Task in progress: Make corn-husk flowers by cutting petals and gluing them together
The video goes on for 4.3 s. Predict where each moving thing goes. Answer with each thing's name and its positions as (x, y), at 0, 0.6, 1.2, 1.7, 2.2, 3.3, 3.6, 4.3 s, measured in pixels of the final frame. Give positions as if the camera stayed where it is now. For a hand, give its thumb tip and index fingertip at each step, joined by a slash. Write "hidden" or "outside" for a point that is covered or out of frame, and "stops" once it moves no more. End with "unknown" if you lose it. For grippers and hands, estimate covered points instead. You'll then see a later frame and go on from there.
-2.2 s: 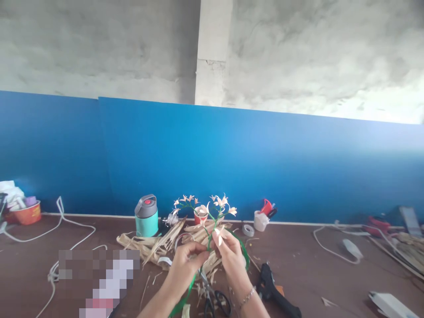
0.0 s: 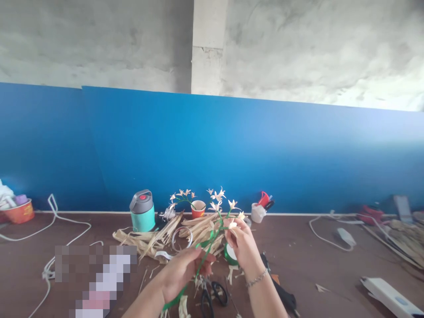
corn-husk flower sprig with green stem: (219, 226) (218, 229) (218, 229) (208, 224) (215, 220) (206, 188) (206, 194) (206, 197)
left hand: (202, 247)/(211, 261) (210, 259)/(204, 264) (209, 256)/(205, 264) (206, 251)/(197, 261) (210, 250)/(210, 253) unknown
right hand: (227, 225)/(227, 225) (223, 222)/(222, 225) (223, 223)/(225, 226) (219, 220)/(222, 230) (214, 223)/(218, 232) (204, 191)/(204, 195) (202, 200)/(202, 202) (202, 205)/(202, 203)

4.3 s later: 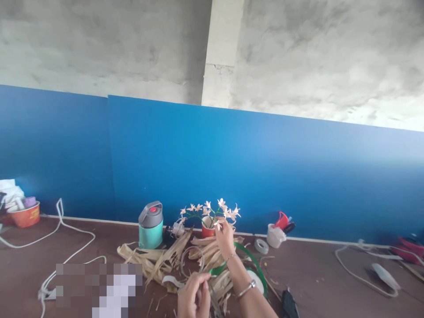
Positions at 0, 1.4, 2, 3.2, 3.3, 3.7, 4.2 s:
black-handled scissors: outside outside outside (228, 315) (227, 312) outside outside
left hand: (206, 283)/(212, 279) (208, 286)/(212, 280) (195, 269)/(199, 261) outside outside outside (184, 303)/(193, 302)
right hand: (215, 223)/(214, 220) (216, 250)/(217, 258) outside/(221, 306) outside/(227, 309) outside/(225, 306) outside outside

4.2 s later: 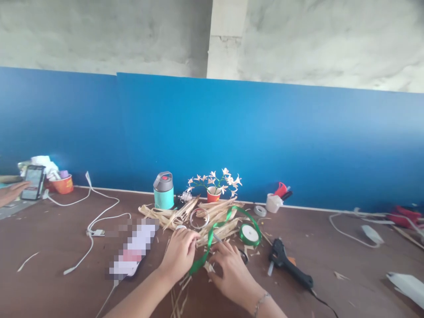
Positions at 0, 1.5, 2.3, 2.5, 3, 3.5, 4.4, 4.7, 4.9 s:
spool of green ribbon: (250, 234) (249, 233) (246, 216) stops
left hand: (193, 242)/(200, 242) (180, 227)/(185, 228) (184, 229)/(184, 231) (176, 226)/(177, 226) (185, 233)/(191, 238) (236, 234)/(240, 221) (205, 251)/(206, 256) (196, 250)/(197, 263) (196, 252)/(196, 263)
right hand: (213, 273)/(209, 268) (244, 240)/(243, 234) (248, 236)/(252, 223) (250, 234)/(249, 225) (235, 242)/(226, 224) (230, 239)/(225, 233) (244, 215)/(241, 211) (220, 224)/(217, 224) (215, 237)/(218, 230)

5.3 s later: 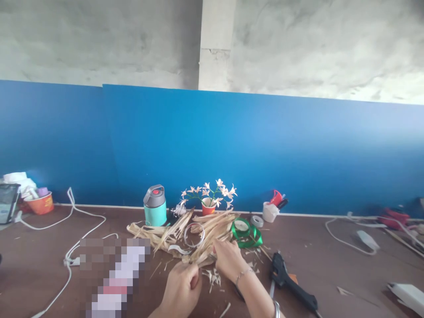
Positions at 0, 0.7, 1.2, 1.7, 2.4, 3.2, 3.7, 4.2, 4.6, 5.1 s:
black-handled scissors: (235, 284) (235, 284) (235, 284) (235, 284) (235, 284) (242, 285) (239, 272) (230, 252) (232, 255) (224, 270)
long dried corn husk: (206, 251) (207, 249) (196, 248) (198, 248) (202, 239) (215, 250) stops
pointed dried corn husk: (180, 225) (180, 225) (180, 225) (180, 225) (180, 225) (180, 217) (185, 228) (194, 235) (210, 252) (203, 274)
left hand: (193, 274)/(191, 290) (194, 265)/(196, 253) (191, 254)/(189, 245) (190, 257)/(194, 248) (178, 252)/(187, 235) (173, 226)/(178, 220) (183, 237)/(185, 243) (193, 245)/(195, 247) (211, 264)/(212, 271) (212, 267)/(213, 262)
right hand: (222, 261)/(215, 253) (217, 245)/(211, 245) (206, 242)/(198, 241) (210, 239)/(202, 240) (218, 247)/(204, 229) (242, 283)/(230, 268) (246, 273)/(235, 266) (221, 254)/(221, 244) (221, 256)/(227, 246) (212, 273)/(216, 259)

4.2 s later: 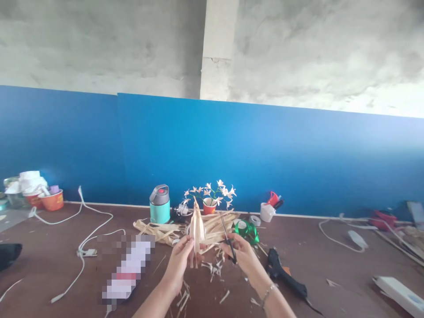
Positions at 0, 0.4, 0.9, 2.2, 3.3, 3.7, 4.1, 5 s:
black-handled scissors: (229, 242) (230, 244) (223, 255) (212, 275) (212, 270) (213, 264) (210, 267) (212, 268)
pointed dried corn husk: (197, 230) (211, 245) (206, 264) (201, 248) (205, 251) (199, 253) (191, 250) (194, 250)
left hand: (196, 239)/(198, 241) (212, 255)/(213, 263) (213, 258)/(214, 254) (193, 241)/(191, 240) (199, 246)/(201, 246) (194, 244)/(195, 246) (195, 242)/(191, 247) (200, 246)/(199, 246)
right hand: (221, 248)/(222, 239) (221, 248)/(226, 241) (213, 262)/(217, 252) (200, 278)/(202, 267) (198, 270)/(201, 271) (202, 268)/(205, 265) (201, 274)/(205, 269) (202, 272)/(206, 267)

